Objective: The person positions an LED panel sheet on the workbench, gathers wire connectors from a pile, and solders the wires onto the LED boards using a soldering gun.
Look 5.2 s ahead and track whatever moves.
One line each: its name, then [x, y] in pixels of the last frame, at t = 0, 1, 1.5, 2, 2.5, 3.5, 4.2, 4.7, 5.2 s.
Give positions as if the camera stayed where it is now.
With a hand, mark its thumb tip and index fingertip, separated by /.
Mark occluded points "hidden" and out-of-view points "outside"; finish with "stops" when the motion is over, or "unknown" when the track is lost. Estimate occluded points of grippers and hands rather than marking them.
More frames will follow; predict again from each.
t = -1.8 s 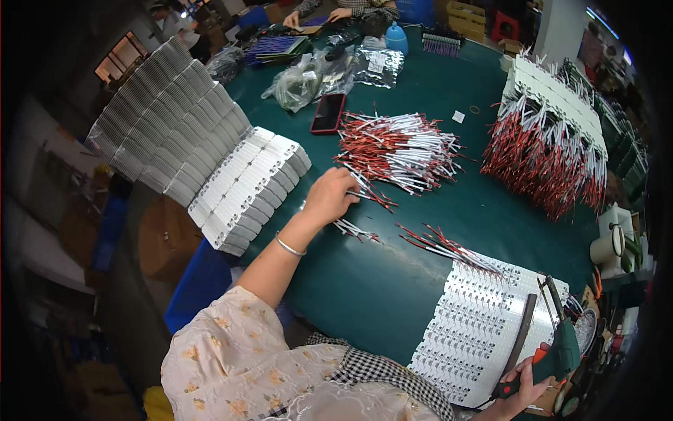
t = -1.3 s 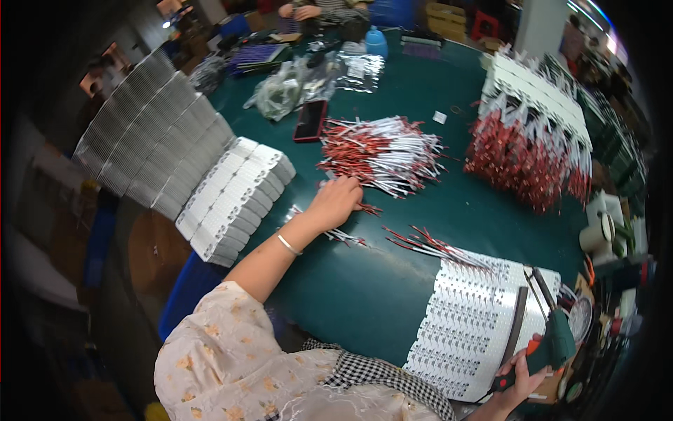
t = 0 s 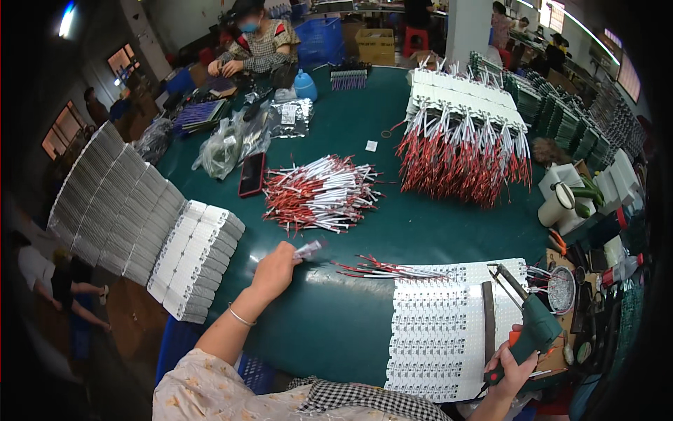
green soldering gun: [536, 319] [542, 326] [535, 335] [526, 321] [519, 319] [506, 319] [523, 323] [511, 332] [499, 335]
small bunch of red and white wires: [303, 252] [335, 246] [410, 281] [425, 278] [428, 279] [427, 278] [429, 277] [424, 280] [424, 282]
left hand: [298, 262]/[291, 254] [358, 245]/[360, 237] [415, 282]/[442, 276] [432, 277]/[452, 270] [439, 275]/[452, 270] [434, 277]/[455, 270] [431, 275]/[455, 267] [434, 279]/[454, 275] [435, 281]/[453, 276]
right hand: [506, 349]/[519, 326] [510, 354]/[523, 332] [502, 366]/[518, 341] [494, 353]/[510, 329] [487, 351]/[502, 327] [480, 345]/[491, 327] [495, 346]/[507, 332] [482, 357]/[495, 339] [470, 360]/[483, 343]

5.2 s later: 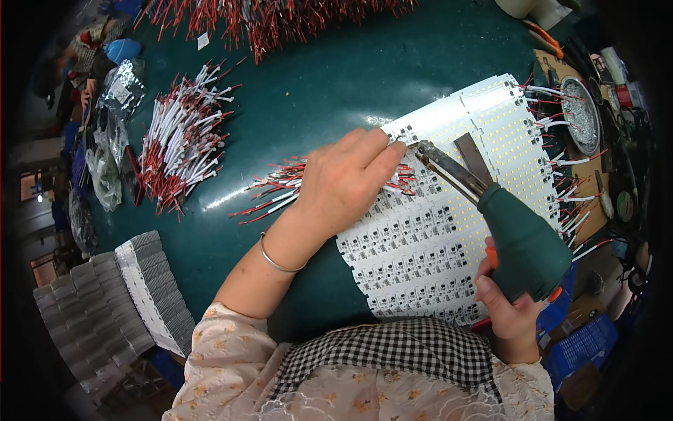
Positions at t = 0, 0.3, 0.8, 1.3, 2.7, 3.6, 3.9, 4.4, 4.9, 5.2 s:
green soldering gun: [515, 226] [513, 224] [610, 226] [641, 212] [456, 248] [452, 247] [472, 245] [467, 259] [450, 263] [449, 264]
small bunch of red and white wires: [355, 179] [355, 180] [363, 178] [299, 232] [290, 241] stops
left hand: [373, 165]/[398, 148] [372, 166]/[397, 149] [375, 165]/[398, 147] [292, 237]/[304, 206] [304, 231]/[322, 216] stops
right hand: [478, 281]/[492, 242] [476, 289]/[484, 256] [565, 270]/[578, 221] [609, 238]/[620, 204] [425, 307]/[442, 257] [418, 304]/[429, 265] [429, 306]/[449, 254] [427, 317]/[445, 271] [419, 316]/[429, 281] [421, 316]/[422, 301]

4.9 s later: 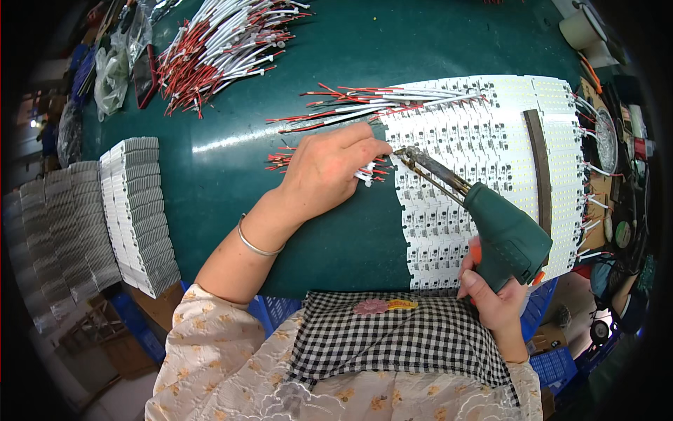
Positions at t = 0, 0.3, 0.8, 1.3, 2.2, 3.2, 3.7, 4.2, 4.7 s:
green soldering gun: [502, 223] [498, 225] [540, 214] [499, 221] [641, 259] [553, 212] [528, 209] [517, 210] [507, 210]
small bunch of red and white wires: [331, 166] [332, 167] [331, 165] [331, 165] [334, 168] [349, 162] stops
left hand: [348, 161]/[383, 149] [348, 161]/[383, 149] [347, 163]/[383, 150] [350, 161]/[381, 151] [348, 165]/[374, 153] [360, 155]/[391, 146] [363, 159]/[395, 147] stops
right hand: [464, 274]/[475, 240] [460, 277]/[465, 261] [490, 271]/[505, 223] [461, 273]/[471, 247] [626, 258]/[633, 228] [517, 263]/[530, 217] [497, 261]/[509, 214] [483, 266]/[491, 229] [474, 263]/[482, 232]

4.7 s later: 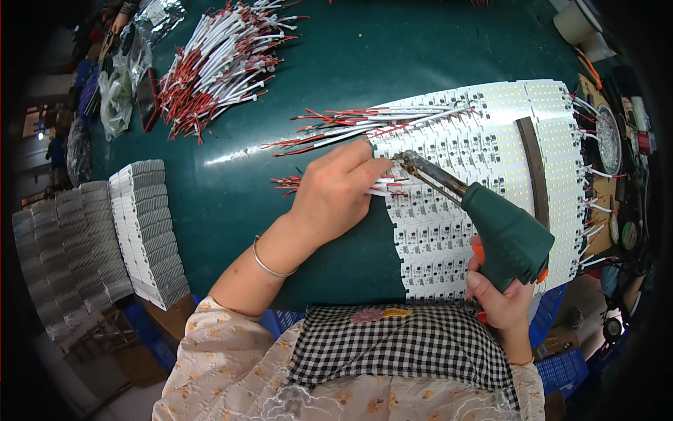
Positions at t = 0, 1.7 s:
green soldering gun: [502, 223] [489, 248]
right hand: [468, 277]/[476, 246] [458, 296]/[463, 271]

